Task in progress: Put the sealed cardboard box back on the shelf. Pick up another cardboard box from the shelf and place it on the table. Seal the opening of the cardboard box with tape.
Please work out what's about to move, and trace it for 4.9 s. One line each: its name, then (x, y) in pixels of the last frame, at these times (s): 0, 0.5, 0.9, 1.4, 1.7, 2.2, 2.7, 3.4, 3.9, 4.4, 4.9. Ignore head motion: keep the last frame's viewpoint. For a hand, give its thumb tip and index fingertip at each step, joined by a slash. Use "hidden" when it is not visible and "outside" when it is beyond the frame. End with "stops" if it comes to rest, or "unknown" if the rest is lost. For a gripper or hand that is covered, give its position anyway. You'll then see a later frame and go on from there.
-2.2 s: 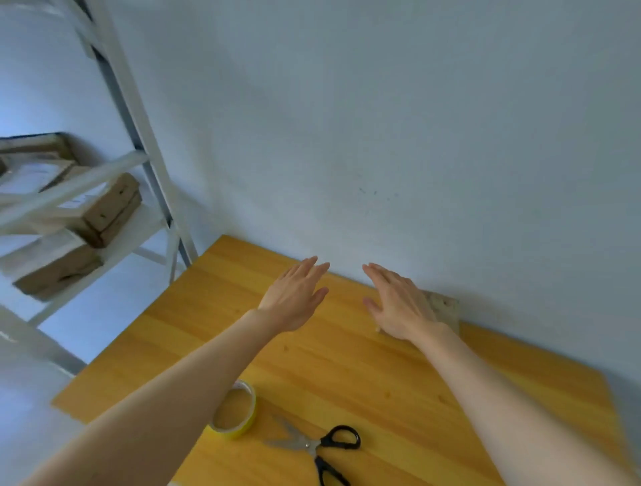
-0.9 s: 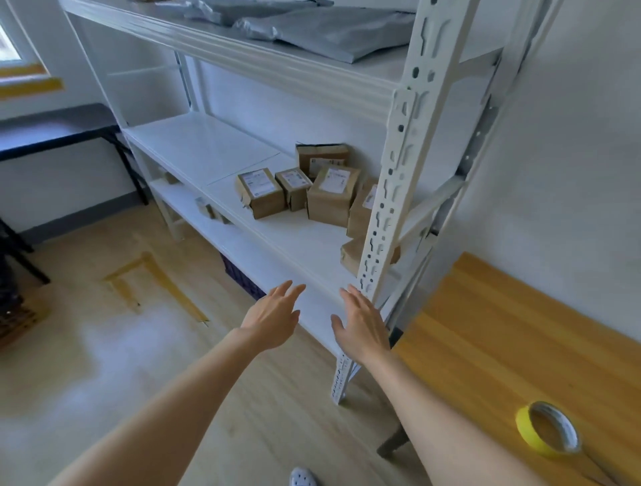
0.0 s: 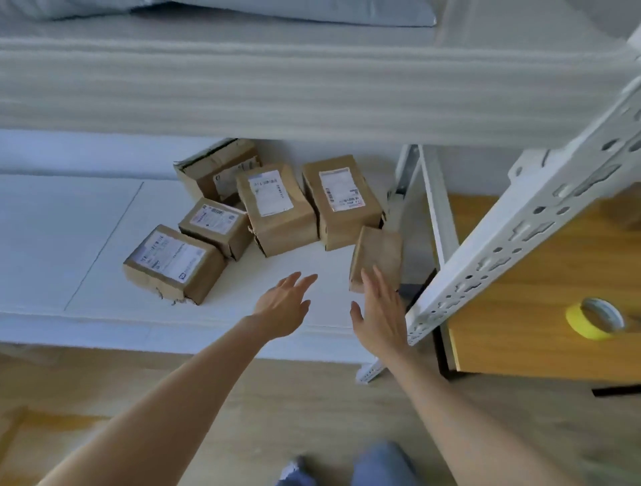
small brown cardboard box: (378, 258) (374, 257) (365, 262) (322, 326) (355, 417) (573, 441) outside outside outside outside outside
left hand: (309, 295)/(314, 268) (357, 264)/(351, 243) (343, 272)/(346, 259) (301, 333)/(307, 314) (333, 419)/(336, 387) (525, 440)/(501, 398) (611, 323)/(596, 269) (604, 243)/(610, 218) (567, 243)/(567, 218) (577, 250)/(569, 224) (583, 250)/(579, 221)
right hand: (352, 300)/(364, 267) (376, 262)/(406, 252) (367, 271)/(386, 258) (334, 335)/(353, 312) (364, 421)/(397, 396) (548, 428)/(569, 407) outside (625, 261)/(623, 228) (595, 245)/(580, 215) (592, 249)/(593, 215) (600, 248)/(592, 217)

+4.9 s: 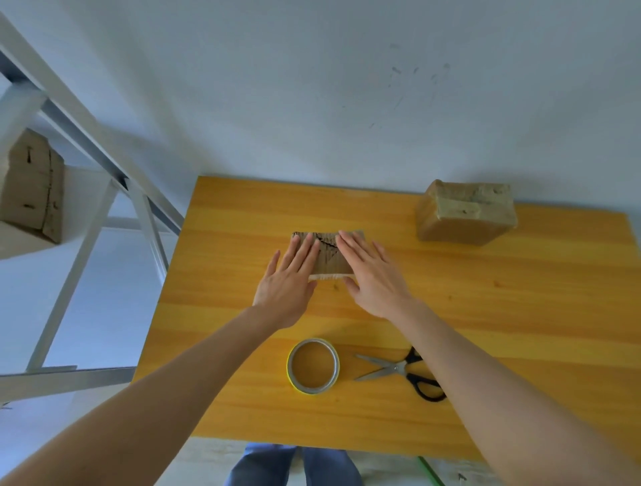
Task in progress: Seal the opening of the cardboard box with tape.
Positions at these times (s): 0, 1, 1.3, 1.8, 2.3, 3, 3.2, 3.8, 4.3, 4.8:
yellow tape roll: (312, 366) (309, 352) (300, 324) (287, 292) (288, 268) (271, 262) (286, 258) (279, 255) (253, 259) (270, 251)
left hand: (315, 276)/(315, 238) (300, 384)/(328, 317) (291, 353)/(307, 291) (266, 308)/(297, 262) (294, 292)/(299, 245) (262, 231)/(282, 245) (276, 221)/(281, 226) (281, 252)/(251, 259) (270, 248)/(229, 242) (288, 245)/(247, 243)
right hand: (343, 273)/(340, 231) (326, 326)/(320, 323) (312, 292)/(303, 292) (306, 262)/(300, 261) (317, 251)/(312, 259) (301, 243)/(300, 243) (312, 237)/(309, 243) (342, 236)/(336, 239) (366, 245)/(367, 249) (379, 248)/(376, 252)

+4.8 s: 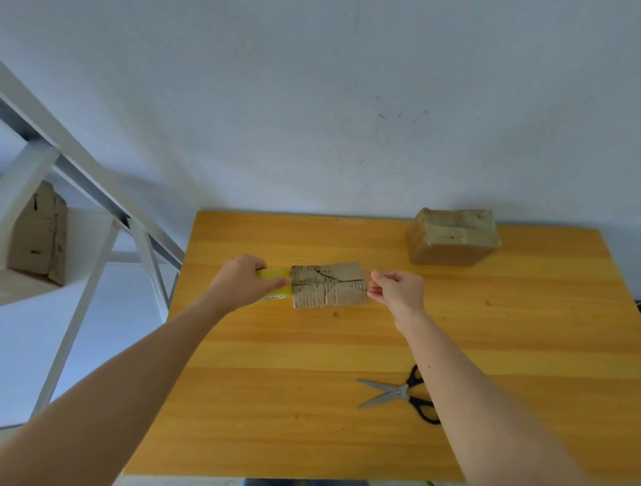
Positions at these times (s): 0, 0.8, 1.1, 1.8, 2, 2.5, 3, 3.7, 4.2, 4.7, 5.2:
yellow tape roll: (272, 284) (272, 285) (271, 284) (271, 286) (272, 286) (272, 284) (267, 285) (263, 293) (266, 308) (263, 310) (258, 306)
black-handled scissors: (403, 392) (403, 392) (403, 392) (403, 392) (403, 392) (403, 392) (403, 392) (403, 392) (403, 392) (402, 391) (335, 378)
left hand: (289, 277)/(250, 278) (290, 276)/(261, 278) (295, 273)/(269, 278) (295, 273)/(279, 278) (296, 272)/(280, 273) (296, 270)/(282, 274) (278, 276)/(266, 279) (275, 287)/(279, 278) (281, 293)/(283, 283) (279, 297)/(282, 286) (271, 297)/(276, 288)
right hand: (375, 276)/(373, 279) (370, 273)/(368, 280) (362, 272)/(365, 279) (355, 271)/(359, 260) (350, 276)/(358, 252) (297, 298)/(309, 268) (302, 303)/(298, 274) (326, 316)/(320, 275) (426, 401)/(415, 359) (452, 436)/(434, 395) (324, 397)/(351, 391)

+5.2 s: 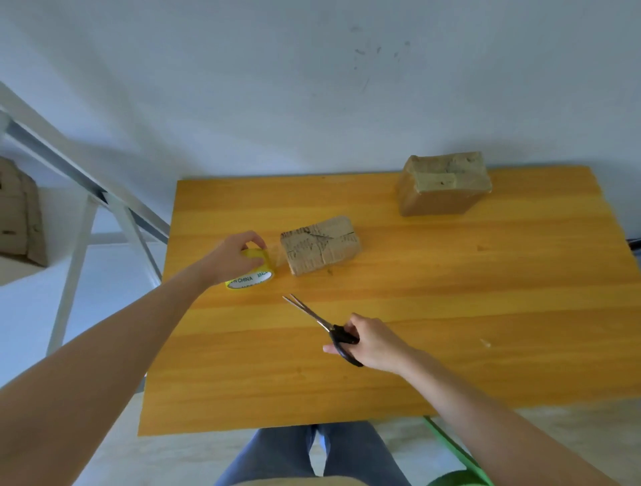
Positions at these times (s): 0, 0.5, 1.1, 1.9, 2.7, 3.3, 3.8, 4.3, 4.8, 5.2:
yellow tape roll: (249, 269) (249, 272) (254, 267) hidden hidden (245, 267) (258, 270) (270, 265) (257, 262) (259, 262)
black-handled scissors: (332, 330) (295, 289) (289, 286) (295, 286) (299, 293) (297, 298) stops
left hand: (262, 259)/(266, 250) (263, 259)/(267, 252) (257, 260)/(264, 251) (283, 233)/(256, 239) (253, 223)/(257, 225) (246, 245)/(256, 240) (270, 246)/(274, 241) (281, 253)/(254, 262) (271, 232)/(241, 246) (274, 238)/(247, 252)
right hand: (322, 348)/(349, 341) (280, 291)/(294, 319) (275, 292)/(294, 312) (282, 293)/(304, 314) (315, 300)/(316, 299) (287, 276)/(296, 274) (289, 239)/(291, 239) (300, 233)/(300, 242) (318, 213)/(318, 221) (317, 221)/(319, 226)

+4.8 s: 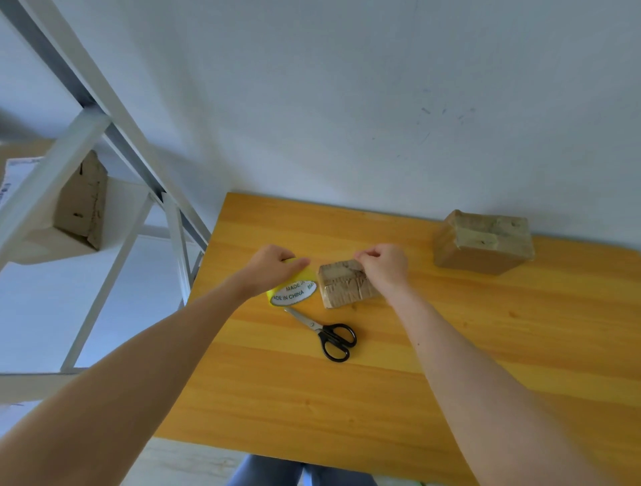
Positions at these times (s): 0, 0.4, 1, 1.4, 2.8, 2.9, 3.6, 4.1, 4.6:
small brown cardboard box: (351, 281) (351, 281) (351, 281) (350, 276) (360, 271) stops
black-handled scissors: (322, 330) (322, 330) (322, 330) (322, 330) (322, 330) (321, 329) (324, 340) (328, 327) (320, 309)
left hand: (310, 259)/(281, 268) (310, 264)/(284, 273) (311, 268)/(286, 273) (314, 266)/(291, 271) (309, 284)/(308, 271) (309, 283)/(309, 270) (303, 285)/(308, 273) (304, 284)/(307, 274) (299, 286)/(304, 277)
right hand: (357, 249)/(356, 256) (355, 257)/(355, 261) (354, 258)/(354, 265) (352, 261)/(371, 257) (327, 344)/(324, 322) (333, 360)/(330, 340) (332, 353)/(340, 345) (313, 332)/(327, 354) (309, 316)/(322, 330)

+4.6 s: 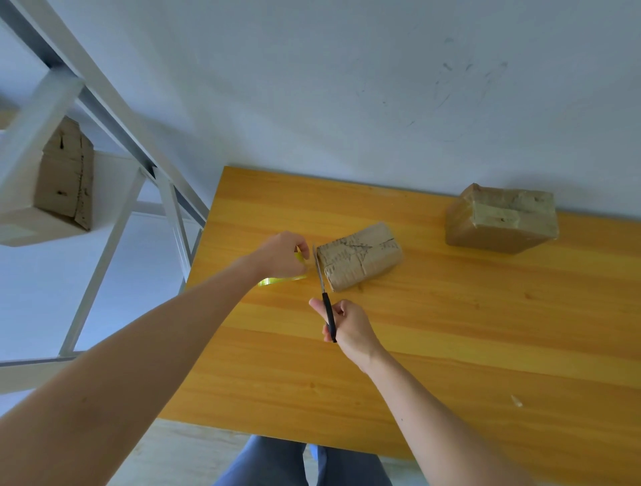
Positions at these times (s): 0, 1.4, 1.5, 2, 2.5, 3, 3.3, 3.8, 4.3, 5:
small brown cardboard box: (361, 257) (361, 257) (361, 257) (361, 257) (386, 251) (395, 255) (400, 258) (391, 258) (385, 252) (389, 251)
black-handled scissors: (324, 294) (339, 299) (338, 300) (341, 305) (344, 304) (356, 311) (355, 314) (369, 315) stops
left hand: (302, 268)/(307, 258) (298, 280)/(319, 247) (297, 279)/(314, 243) (302, 240)/(329, 230) (352, 254)/(371, 233) (353, 246)/(379, 239) (353, 243)/(370, 221) (362, 285)/(363, 233) (363, 284)/(354, 232) (367, 261)/(332, 225)
right hand: (312, 300)/(327, 314) (322, 301)/(349, 318) (324, 304)/(348, 321) (323, 312)/(350, 325) (321, 314)/(355, 325) (362, 324)/(372, 300) (364, 333)/(373, 311) (355, 291)/(377, 235) (365, 288)/(383, 230) (366, 275)/(418, 228)

